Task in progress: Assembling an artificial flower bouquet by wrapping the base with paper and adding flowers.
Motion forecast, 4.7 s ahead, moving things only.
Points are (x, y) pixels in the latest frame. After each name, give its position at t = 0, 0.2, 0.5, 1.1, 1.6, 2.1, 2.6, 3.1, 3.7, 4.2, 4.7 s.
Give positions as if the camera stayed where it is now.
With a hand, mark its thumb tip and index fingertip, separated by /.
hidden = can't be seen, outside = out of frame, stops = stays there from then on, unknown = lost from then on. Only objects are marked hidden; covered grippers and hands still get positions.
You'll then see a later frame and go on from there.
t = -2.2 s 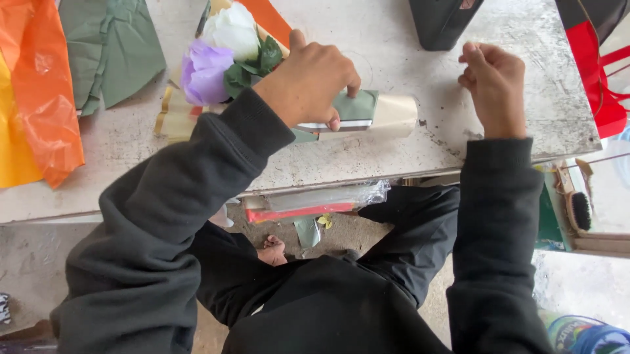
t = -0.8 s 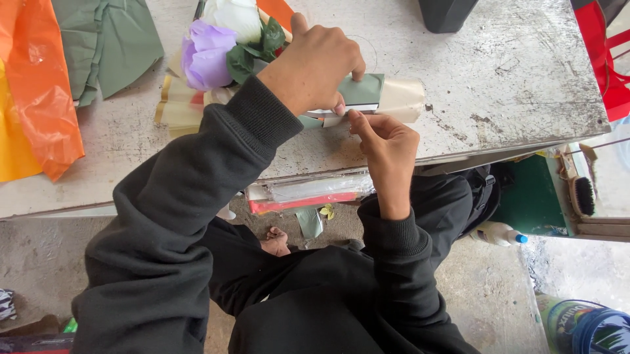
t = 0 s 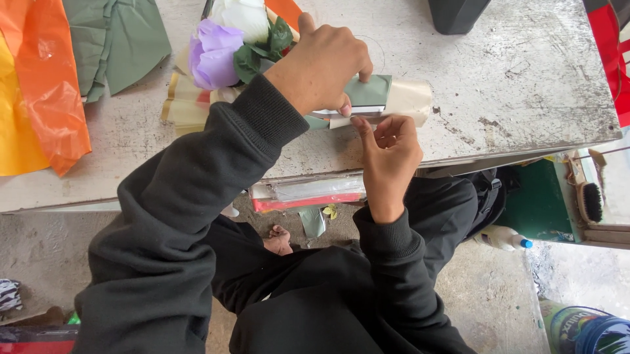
paper-wrapped artificial flower bouquet: (276, 67) (275, 69) (275, 70) (276, 66) (281, 69) (283, 71) stops
left hand: (347, 114)/(363, 82) (347, 114)/(364, 81) (345, 115)/(357, 78) (350, 92)/(350, 76) (352, 118)/(355, 93) (384, 250)/(385, 241) (273, 178)/(248, 156) (287, 169)/(255, 140) stops
right hand: (357, 119)/(378, 134) (358, 124)/(377, 135) (391, 122)/(407, 125) (484, 62)/(488, 62) outside (370, 125)/(371, 97) (335, 197)/(319, 178) (306, 80)/(314, 87) (307, 88)/(317, 95) (305, 79)/(314, 96) (303, 74)/(314, 87)

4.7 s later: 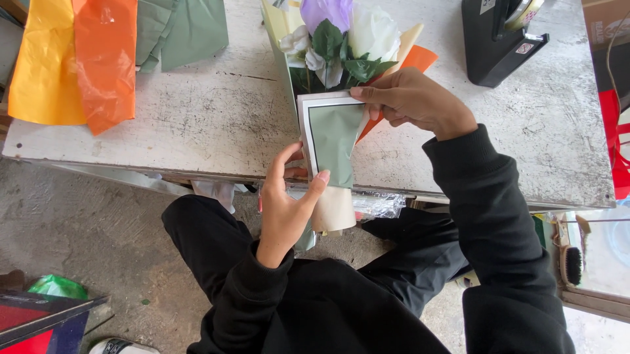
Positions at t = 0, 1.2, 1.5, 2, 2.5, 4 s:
right hand: (353, 91)/(358, 105) (345, 105)/(358, 125) (351, 95)/(361, 119) (350, 97)/(360, 114) (352, 93)/(364, 113) (362, 107)/(364, 107)

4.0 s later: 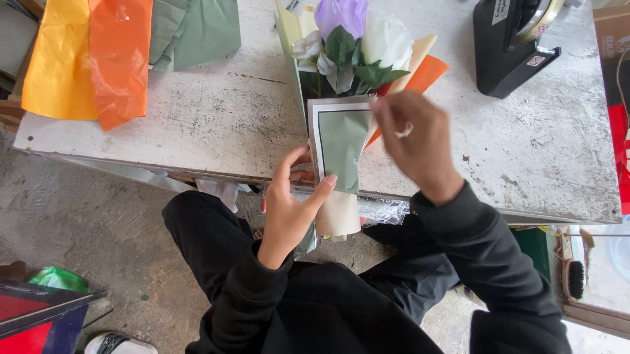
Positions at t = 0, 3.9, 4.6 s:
paper-wrapped artificial flower bouquet: (345, 94) (377, 77) (392, 78)
left hand: (335, 179)/(304, 146) (372, 139)/(316, 110) (361, 178)/(309, 113)
right hand: (371, 113)/(372, 113) (524, 309)/(471, 333) (555, 13)/outside

